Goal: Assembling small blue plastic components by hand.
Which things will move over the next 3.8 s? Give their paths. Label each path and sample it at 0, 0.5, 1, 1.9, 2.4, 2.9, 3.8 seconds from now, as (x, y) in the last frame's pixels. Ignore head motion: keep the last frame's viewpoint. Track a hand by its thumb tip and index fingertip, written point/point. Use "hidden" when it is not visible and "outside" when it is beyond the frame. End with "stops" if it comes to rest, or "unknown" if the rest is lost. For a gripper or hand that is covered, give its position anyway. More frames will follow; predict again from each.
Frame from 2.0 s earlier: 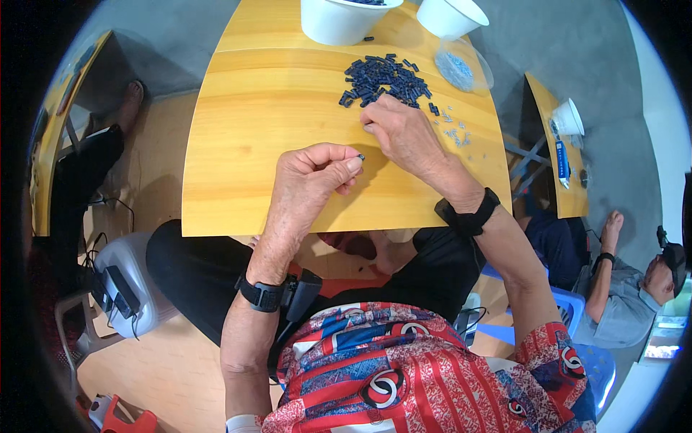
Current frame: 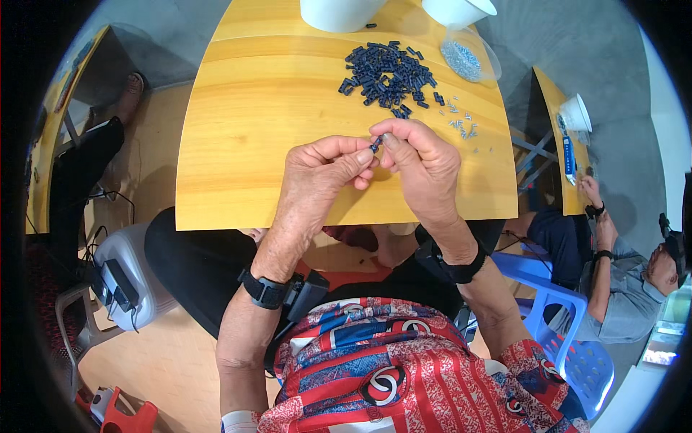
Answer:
left hand: (365, 155)/(370, 149) (366, 151)/(371, 148) (364, 150)/(369, 147) (366, 155)/(372, 150) (366, 157)/(372, 155) (368, 159)/(372, 156) (376, 165)/(379, 159)
right hand: (386, 141)/(376, 135) (380, 137)/(374, 133) (374, 139)/(372, 135) (385, 152)/(373, 139) (388, 157)/(381, 144) (379, 167)/(378, 148) (380, 173)/(382, 154)

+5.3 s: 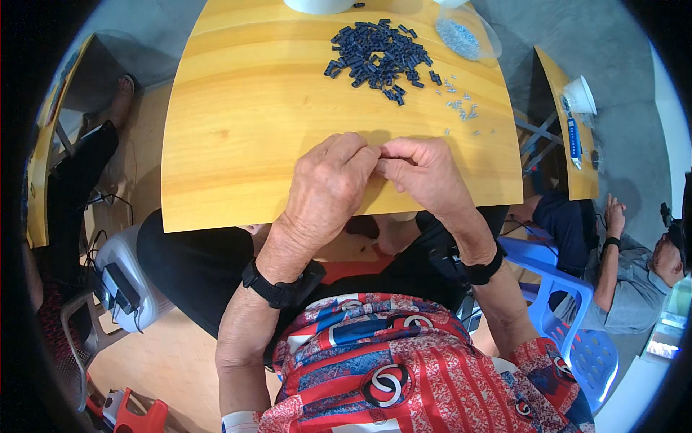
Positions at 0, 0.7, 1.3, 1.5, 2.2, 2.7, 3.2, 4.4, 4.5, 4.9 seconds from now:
left hand: (361, 169)/(371, 154) (368, 162)/(370, 152) (371, 161)/(371, 154) (370, 163)/(370, 150) (366, 165)/(363, 161) (357, 166)/(360, 164) (353, 176)/(358, 163) (353, 170)/(356, 163) stops
right hand: (375, 167)/(369, 163) (372, 160)/(371, 145) (375, 156)/(371, 146) (398, 127)/(396, 119) (374, 70)/(363, 64) (343, 93)/(327, 77) (320, 119)/(313, 95) (307, 131)/(296, 102) (309, 122)/(297, 98) (300, 129)/(290, 100)

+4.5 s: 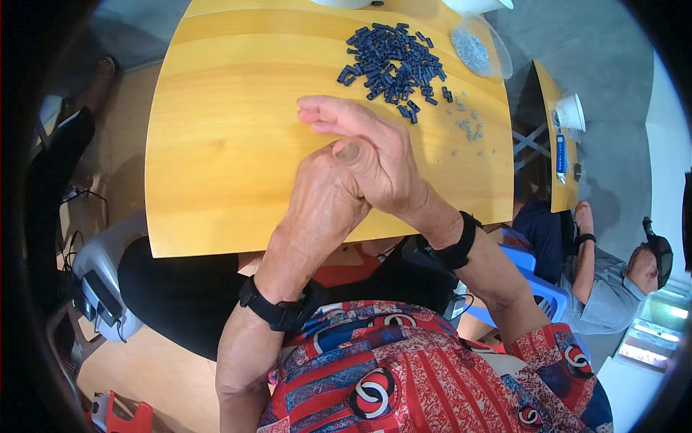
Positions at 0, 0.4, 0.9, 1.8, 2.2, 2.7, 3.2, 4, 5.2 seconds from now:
dark blue plastic connector piece: hidden hidden hidden hidden hidden hidden (411, 122) (392, 161) (379, 149)
left hand: (361, 185)/(366, 182) (359, 185)/(362, 183) (369, 172)/(370, 167) (387, 161)/(384, 158) (384, 169)/(385, 163) (386, 163)/(389, 156) (388, 160)/(390, 154) (361, 146)/(368, 122) (368, 147)/(378, 133)
right hand: (339, 150)/(311, 108) (324, 155)/(303, 110) (351, 154)/(344, 119) (534, 195)/(541, 183) (499, 177)/(504, 166) (486, 165)/(481, 148) (416, 124)/(415, 118) (389, 164)/(395, 156) (453, 158)/(456, 155)

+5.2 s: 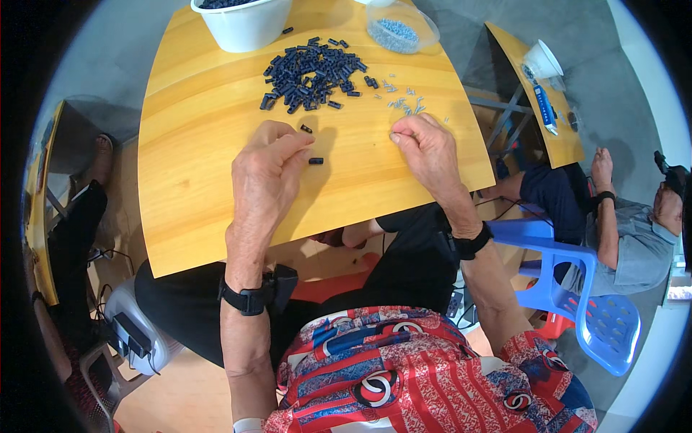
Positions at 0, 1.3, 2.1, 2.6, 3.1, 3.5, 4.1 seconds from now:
dark blue plastic connector piece: hidden (320, 165) (335, 170) stops
left hand: (298, 154)/(302, 139) (314, 171)/(324, 162) (328, 174)/(335, 169) stops
right hand: (397, 139)/(399, 135) (393, 146)/(388, 137) (361, 169)/(348, 161) (345, 170)/(342, 163) (341, 168)/(340, 164) stops

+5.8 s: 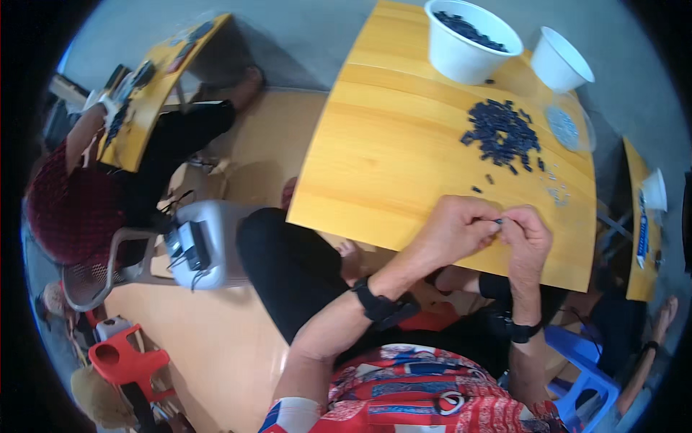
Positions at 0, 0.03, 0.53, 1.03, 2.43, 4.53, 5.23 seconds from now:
dark blue plastic connector piece: (498, 221) (498, 221) (496, 215) (489, 217) (490, 219) (479, 222) (463, 207)
left hand: (490, 225)/(494, 226) (490, 225)/(495, 225) (492, 223)/(496, 225) (484, 222)/(488, 218) (485, 224)/(490, 221) (473, 225)/(477, 226) (456, 213)/(459, 209)
right hand: (497, 221)/(498, 219) (498, 221)/(499, 219) (500, 217)/(501, 213) (494, 221)/(495, 215) (496, 221)/(499, 220) (493, 216)/(494, 209) (484, 195)/(480, 188)

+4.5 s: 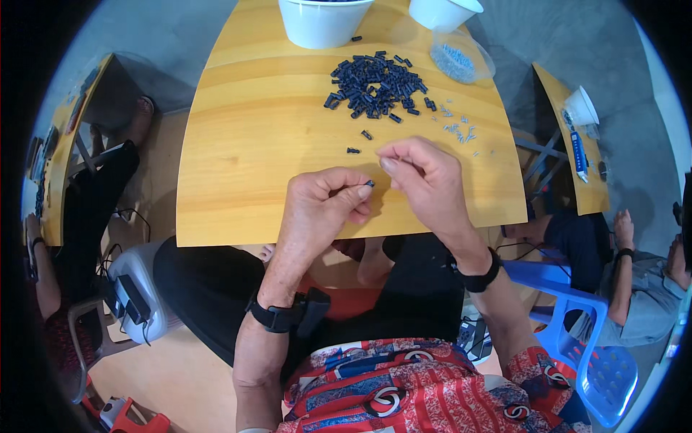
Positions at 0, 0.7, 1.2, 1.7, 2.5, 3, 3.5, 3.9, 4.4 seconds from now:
dark blue plastic connector piece: (370, 184) (344, 173) (356, 176) (355, 176) (352, 176) (352, 177) (351, 172) (349, 168) (348, 174)
dark blue plastic connector piece: (354, 150) (357, 159) (360, 166) (359, 169) (354, 173) (355, 173) (354, 167) (353, 163) (350, 170)
left hand: (363, 188)/(369, 189) (338, 181)/(342, 176) (350, 184)/(353, 177) (350, 183)/(354, 177) (349, 181)/(354, 177) (351, 186)/(354, 177) (350, 181)/(353, 176) stops
right hand: (384, 172)/(383, 165) (366, 153)/(362, 147) (367, 161)/(355, 159) (362, 167)/(355, 163) (358, 168)/(356, 166) (358, 171)/(357, 168) (357, 172)/(354, 168) (362, 167)/(355, 158) (361, 174)/(358, 169)

